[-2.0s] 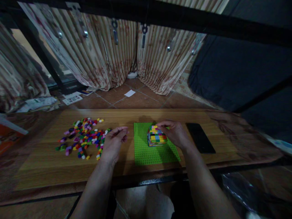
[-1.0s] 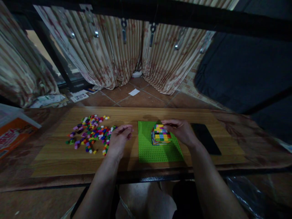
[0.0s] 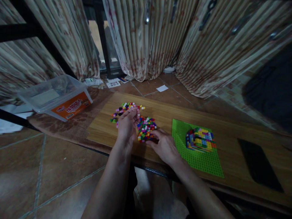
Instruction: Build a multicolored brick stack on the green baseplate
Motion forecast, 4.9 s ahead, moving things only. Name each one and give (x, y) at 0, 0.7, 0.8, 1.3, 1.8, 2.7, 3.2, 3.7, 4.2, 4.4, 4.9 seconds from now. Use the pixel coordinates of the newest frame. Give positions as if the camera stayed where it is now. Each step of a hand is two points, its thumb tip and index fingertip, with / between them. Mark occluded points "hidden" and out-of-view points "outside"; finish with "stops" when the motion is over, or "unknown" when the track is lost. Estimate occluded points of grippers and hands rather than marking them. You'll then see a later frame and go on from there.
small pale brick: hidden hidden hidden hidden (182, 129) (225, 130) (211, 129) (210, 130) (209, 129) (209, 129) hidden
left hand: (138, 110)/(138, 109) (146, 112)/(145, 111) (154, 113)/(153, 115) (172, 120)/(176, 122) (184, 128)/(181, 125) (176, 126)/(177, 125) (177, 126)/(176, 124) (179, 126)/(177, 124) (179, 127)/(177, 125) (180, 126)/(178, 125) (187, 129)/(182, 130)
right hand: (147, 141)/(148, 134) (155, 134)/(152, 134) (160, 131)/(157, 129) (180, 132)/(175, 123) (186, 130)/(178, 124) (223, 131)/(222, 125) (214, 130)/(209, 129) (213, 130)/(210, 118) (212, 129)/(210, 120) (211, 128)/(209, 121) (224, 124)/(223, 119)

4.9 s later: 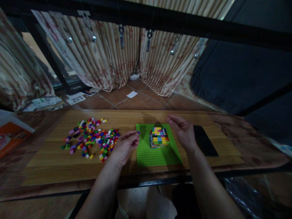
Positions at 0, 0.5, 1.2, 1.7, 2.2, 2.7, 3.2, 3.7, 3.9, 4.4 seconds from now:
small dark purple brick: (139, 133) (144, 135) (166, 125) (164, 128) stops
small orange brick: hidden hidden hidden hidden hidden hidden (138, 138) (141, 136) (143, 134) (167, 127)
left hand: (141, 135)/(139, 135) (146, 138)/(146, 139) (144, 135)/(145, 136) (142, 135)/(141, 136) (142, 135)/(141, 136) (144, 136)/(142, 137) (136, 127)/(143, 131) (132, 126)/(146, 127) (132, 127)/(146, 127) (134, 127)/(142, 129)
right hand: (168, 121)/(167, 117) (147, 138)/(140, 134) (167, 127)/(166, 126) (164, 129)/(164, 128) (165, 127)/(164, 128) (164, 128)/(162, 129) (167, 124)/(166, 122) (142, 138)/(139, 138) (145, 136)/(142, 137) (167, 127)/(167, 127)

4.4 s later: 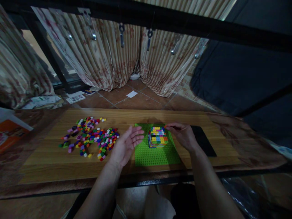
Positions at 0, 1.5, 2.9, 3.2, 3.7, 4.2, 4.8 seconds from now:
left hand: (132, 126)/(141, 129) (132, 130)/(134, 130) (104, 161)/(101, 150) (107, 159)/(102, 146) (97, 158)/(99, 147) (101, 157)/(104, 148) (99, 147)/(105, 143)
right hand: (166, 127)/(165, 127) (171, 124)/(170, 122) (112, 132)/(112, 127) (104, 138)/(103, 133) (101, 150)/(99, 138) (105, 143)/(106, 140) (107, 143)/(109, 144)

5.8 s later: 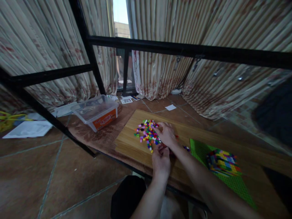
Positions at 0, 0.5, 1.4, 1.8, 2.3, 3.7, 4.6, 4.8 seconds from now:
long yellow brick: hidden hidden (161, 132) (186, 147) (206, 155) (199, 153) (242, 158) (238, 159)
left hand: (168, 148)/(166, 144) (168, 148)/(166, 144) (166, 144)/(163, 142) (190, 150)/(189, 151) (210, 159)/(208, 160) (202, 155)/(196, 151) (221, 157)/(216, 147) (220, 157)/(216, 148)
right hand: (156, 128)/(157, 125) (154, 126)/(153, 124) (162, 130)/(160, 130) (188, 150)/(185, 145) (212, 156)/(205, 155) (203, 157)/(199, 155) (249, 160)/(245, 163) (243, 161)/(241, 163)

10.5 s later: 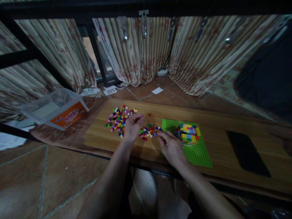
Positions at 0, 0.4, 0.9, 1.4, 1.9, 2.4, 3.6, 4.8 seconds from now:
small lavender brick: hidden hidden (169, 130) (179, 135) (197, 127) (194, 128) stops
left hand: (145, 119)/(144, 116) (150, 121)/(150, 120) (171, 130)/(169, 127) (180, 135)/(182, 126) (182, 128)/(180, 123) (180, 131)/(178, 128) (180, 132)/(178, 129) (148, 112)/(146, 112)
right hand: (160, 138)/(154, 136) (155, 135)/(153, 135) (170, 132)/(168, 130) (181, 138)/(176, 133) (200, 129)/(197, 127) (197, 129)/(194, 127) (198, 129)/(193, 129) (163, 141)/(159, 139)

